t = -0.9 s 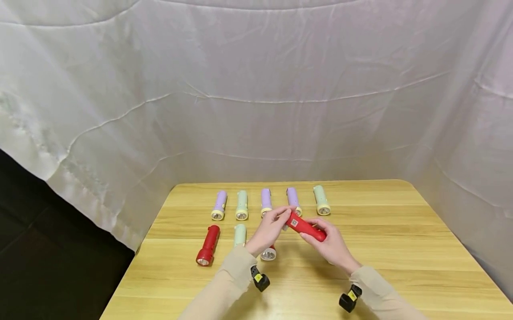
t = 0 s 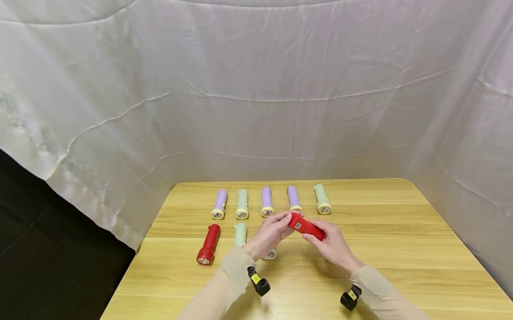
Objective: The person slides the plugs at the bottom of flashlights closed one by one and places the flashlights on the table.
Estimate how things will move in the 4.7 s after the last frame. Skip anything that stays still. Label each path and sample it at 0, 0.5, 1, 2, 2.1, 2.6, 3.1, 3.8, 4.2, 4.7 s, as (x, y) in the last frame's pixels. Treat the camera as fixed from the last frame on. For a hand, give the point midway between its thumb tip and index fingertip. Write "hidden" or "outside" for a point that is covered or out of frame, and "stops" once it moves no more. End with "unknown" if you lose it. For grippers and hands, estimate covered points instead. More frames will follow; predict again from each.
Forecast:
red flashlight with white rim: (308, 228) (308, 230) (308, 232) (308, 234) (309, 234) (308, 236) (306, 235) (307, 232) (305, 233) (304, 240)
left hand: (298, 215) (300, 220) (299, 222) (299, 224) (300, 224) (300, 225) (300, 221) (300, 219) (299, 218) (296, 217)
right hand: (305, 229) (306, 232) (305, 233) (305, 235) (305, 234) (304, 237) (303, 237) (303, 235) (302, 236) (302, 242)

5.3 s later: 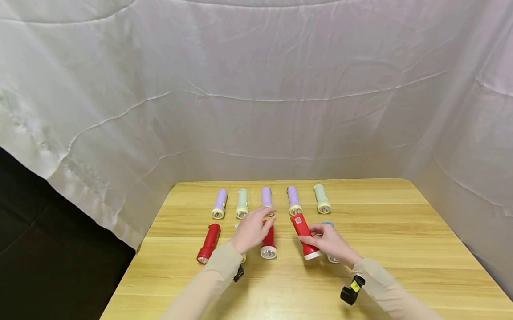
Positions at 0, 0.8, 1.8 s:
left hand: (279, 214) (264, 219) (263, 220)

